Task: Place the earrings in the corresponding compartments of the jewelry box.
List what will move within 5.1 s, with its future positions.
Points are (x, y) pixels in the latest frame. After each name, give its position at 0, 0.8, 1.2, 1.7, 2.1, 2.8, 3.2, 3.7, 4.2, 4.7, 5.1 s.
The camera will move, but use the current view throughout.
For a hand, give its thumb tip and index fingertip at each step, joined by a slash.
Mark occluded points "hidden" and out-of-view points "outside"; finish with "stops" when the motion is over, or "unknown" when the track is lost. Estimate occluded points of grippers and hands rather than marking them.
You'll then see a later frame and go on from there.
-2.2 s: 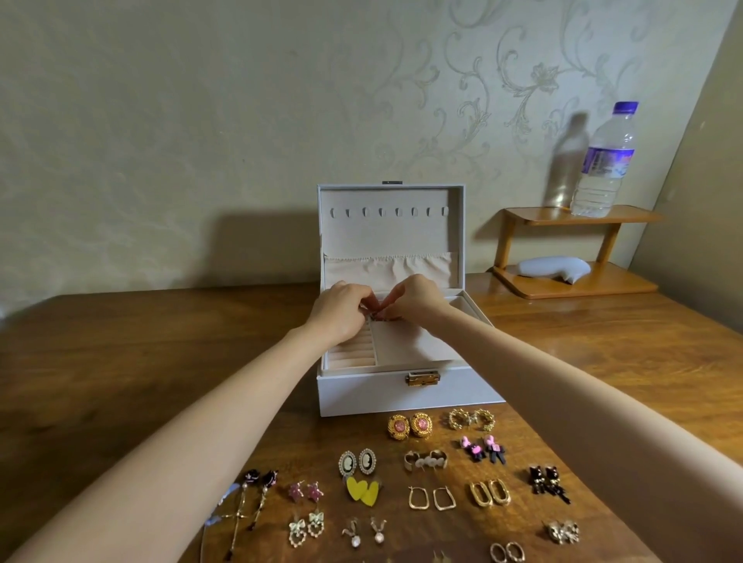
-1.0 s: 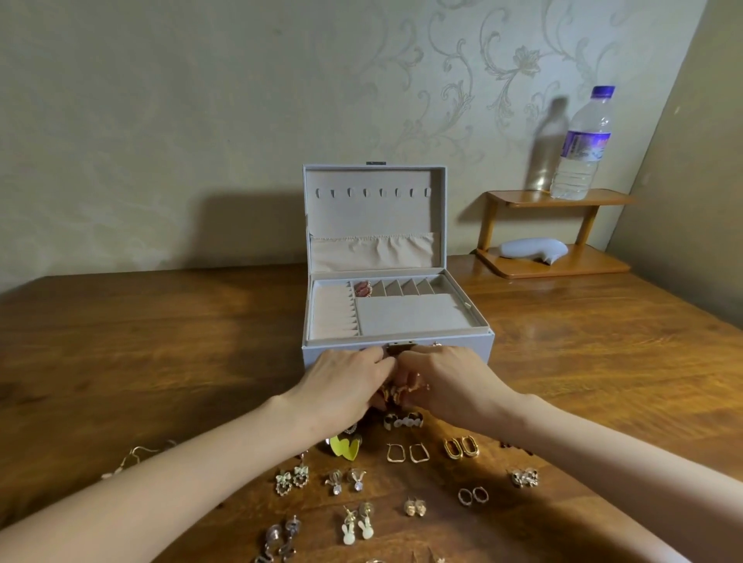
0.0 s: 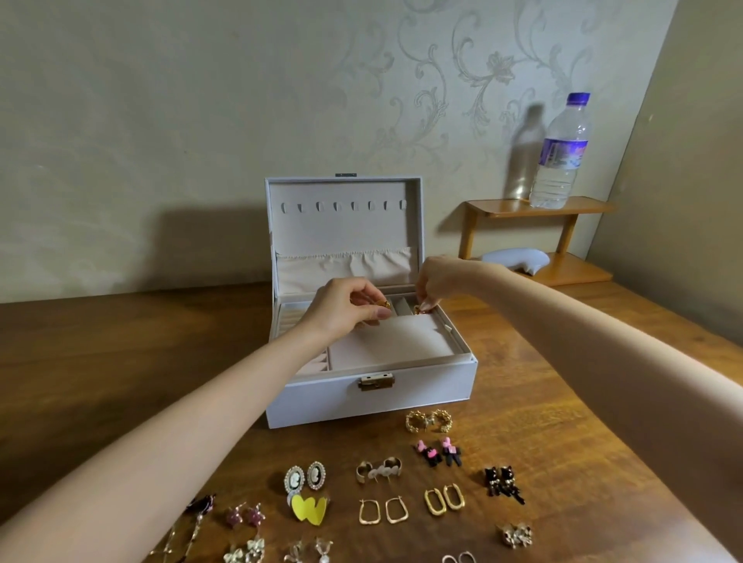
round gold earring with pink center: (384, 305) (397, 281) (416, 302) stops
twisted gold hoop earring: (417, 421) (417, 421) (417, 421) (417, 421) (417, 421) (419, 410) (384, 303) (367, 288) stops
twisted gold hoop earring: (441, 420) (441, 420) (441, 420) (441, 420) (441, 420) (442, 415) (426, 294) (386, 292) (387, 293) stops
left hand: (387, 312)/(385, 303) (401, 289)/(385, 278) (369, 296)/(372, 297) (379, 301)/(379, 299) (422, 403)/(430, 383) (418, 407)/(424, 390) (395, 314)/(387, 294) (373, 299)/(376, 283) stops
right hand: (423, 304)/(421, 301) (397, 282)/(398, 276) (418, 296)/(407, 296) (415, 288)/(409, 286) (440, 354)/(445, 351) (441, 415)/(444, 408) (434, 297)/(423, 285) (403, 294)/(390, 290) (399, 290)/(385, 294) (392, 292)/(380, 289) (395, 292)/(381, 289)

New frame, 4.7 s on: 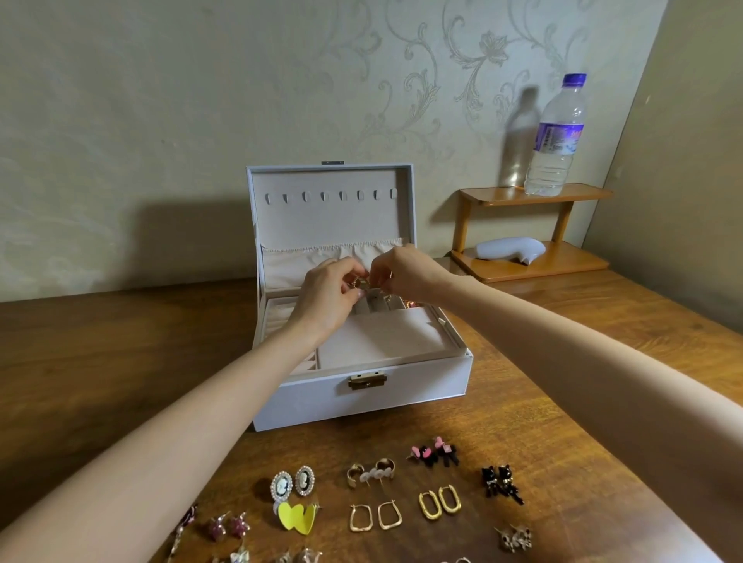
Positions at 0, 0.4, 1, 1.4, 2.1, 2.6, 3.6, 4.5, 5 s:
twisted gold hoop earring: (360, 283) (360, 284) (381, 283) (381, 279) (390, 298) (385, 300) (375, 304) stops
twisted gold hoop earring: (376, 287) (375, 291) (384, 291) (383, 297) (381, 306) stops
gold hoop earring with white beads: (359, 474) (359, 474) (359, 474) (359, 474) (359, 474) (359, 474) (359, 474) (362, 466) (342, 310)
gold hoop earring with white beads: (383, 469) (383, 469) (383, 469) (383, 469) (383, 469) (383, 469) (383, 469) (382, 462) (374, 288)
left hand: (359, 292)/(366, 275) (357, 291)/(365, 275) (365, 291)/(372, 276) (378, 288)/(376, 274) (359, 290)/(364, 283) (363, 296)/(373, 290) (372, 360)/(380, 347) (370, 463)/(367, 441) (343, 314)/(343, 304)
right hand: (383, 285)/(371, 282) (386, 285)/(372, 282) (386, 285)/(381, 276) (384, 272)/(383, 269) (398, 296)/(395, 290) (392, 302)/(388, 296) (397, 356)/(393, 344) (385, 465)/(375, 452) (379, 293)/(378, 284)

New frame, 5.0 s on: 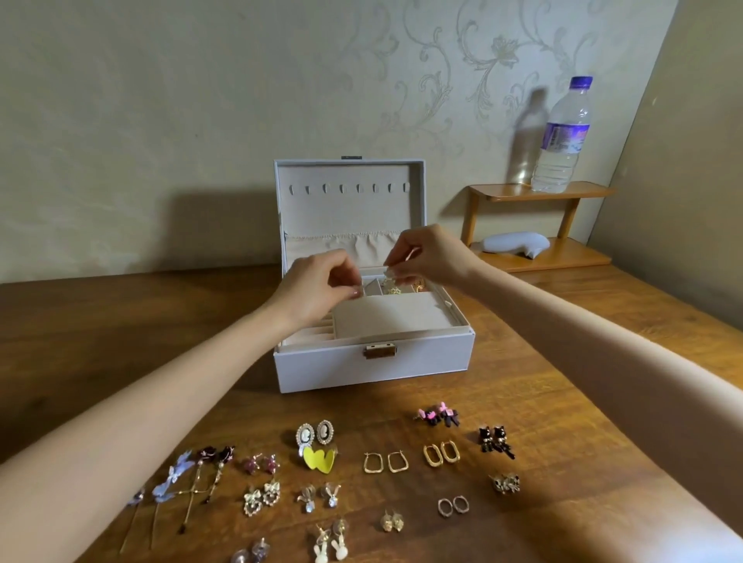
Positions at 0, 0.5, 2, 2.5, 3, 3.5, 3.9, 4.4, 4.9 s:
gold hoop earring with white beads: (359, 290) (364, 280) (369, 272) (371, 278) (357, 280) (361, 274) (360, 273) (362, 276) (366, 275)
gold hoop earring with white beads: (388, 272) (380, 275) (380, 266) (388, 267) (374, 278) (376, 273) (373, 281) stops
left hand: (359, 293)/(360, 284) (360, 282)/(362, 279) (370, 277)/(376, 251) (374, 281)/(371, 257) (358, 281)/(354, 269) (356, 277)/(356, 267) (357, 276)/(355, 268) (358, 280)/(358, 271) (362, 284)/(364, 268)
right hand: (392, 276)/(392, 268) (394, 279)/(380, 271) (386, 271)/(381, 262) (396, 271)/(390, 261) (397, 280)/(377, 277) (395, 271)/(378, 268) (394, 281)/(371, 281) (390, 274)/(370, 270) (380, 281)/(368, 263)

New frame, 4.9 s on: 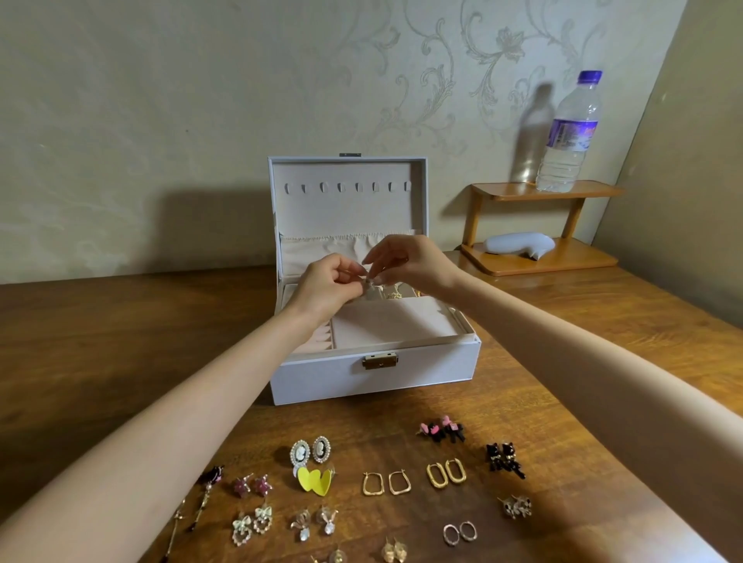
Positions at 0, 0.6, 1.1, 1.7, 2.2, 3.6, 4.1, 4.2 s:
gold hoop earring with white beads: (366, 279) (370, 264) (372, 272) (375, 287) stops
pink and black bow earring: (430, 432) (430, 432) (430, 432) (430, 432) (430, 432) (432, 425) (399, 355) (385, 323)
pink and black bow earring: (452, 428) (452, 428) (452, 428) (452, 428) (452, 428) (450, 419) (422, 345) (406, 319)
left hand: (362, 288)/(364, 271) (376, 269)/(370, 257) (366, 276)/(371, 259) (348, 274)/(356, 260) (349, 277)/(360, 263) (425, 418)/(423, 402) (392, 349)/(401, 343) (378, 319)/(385, 311)
right hand: (380, 284)/(367, 266) (367, 268)/(374, 268) (376, 277)/(376, 265) (395, 282)/(375, 276) (393, 284)/(375, 273) (442, 408)/(446, 404) (416, 333)/(411, 331) (407, 310)/(402, 304)

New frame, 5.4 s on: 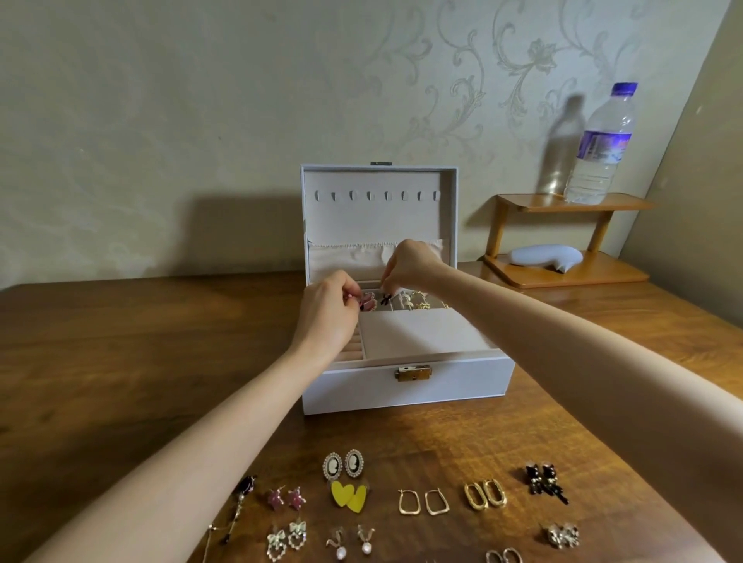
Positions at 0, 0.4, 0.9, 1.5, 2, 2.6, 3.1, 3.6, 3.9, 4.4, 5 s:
pink and black bow earring: (352, 298) (353, 299) (353, 299) hidden hidden hidden hidden (357, 299) (364, 300) stops
left hand: (349, 292)/(357, 289) (351, 291)/(358, 288) (349, 292)/(358, 288) (351, 291)/(358, 289) (348, 292)/(358, 290) (350, 292)/(358, 289) (348, 293)/(359, 289) (348, 294)/(361, 290) (363, 288)/(353, 268) (360, 287)/(358, 250) (365, 285)/(365, 260)
right hand: (382, 294)/(385, 284) (385, 293)/(384, 284) (382, 288)/(381, 284) (386, 297)/(379, 288) (379, 300)/(372, 292) (384, 292)/(386, 284) (381, 302)/(384, 292) (381, 288)/(382, 281) (373, 285)/(368, 279) (383, 290)/(368, 286) (382, 296)/(380, 291)

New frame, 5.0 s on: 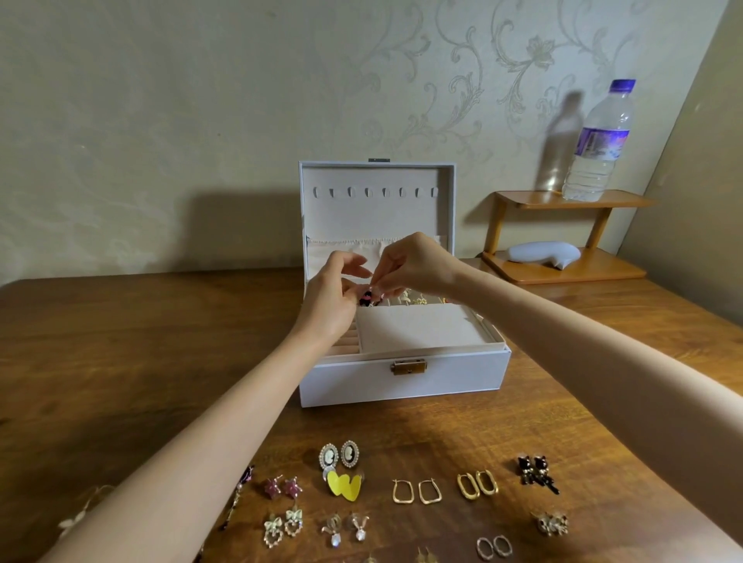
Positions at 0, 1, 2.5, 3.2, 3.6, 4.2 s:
pink and black bow earring: (367, 297) (413, 279) (394, 289) (383, 300) stops
left hand: (362, 281)/(363, 255) (390, 283)/(385, 277) (386, 279)/(379, 272) (361, 287)/(378, 282) (364, 285)/(380, 282) (357, 299)/(368, 290)
right hand: (379, 292)/(377, 286) (423, 276)/(424, 274) (409, 285)/(405, 284) (391, 282)/(387, 285) (390, 285)/(383, 287) (393, 300)/(387, 293)

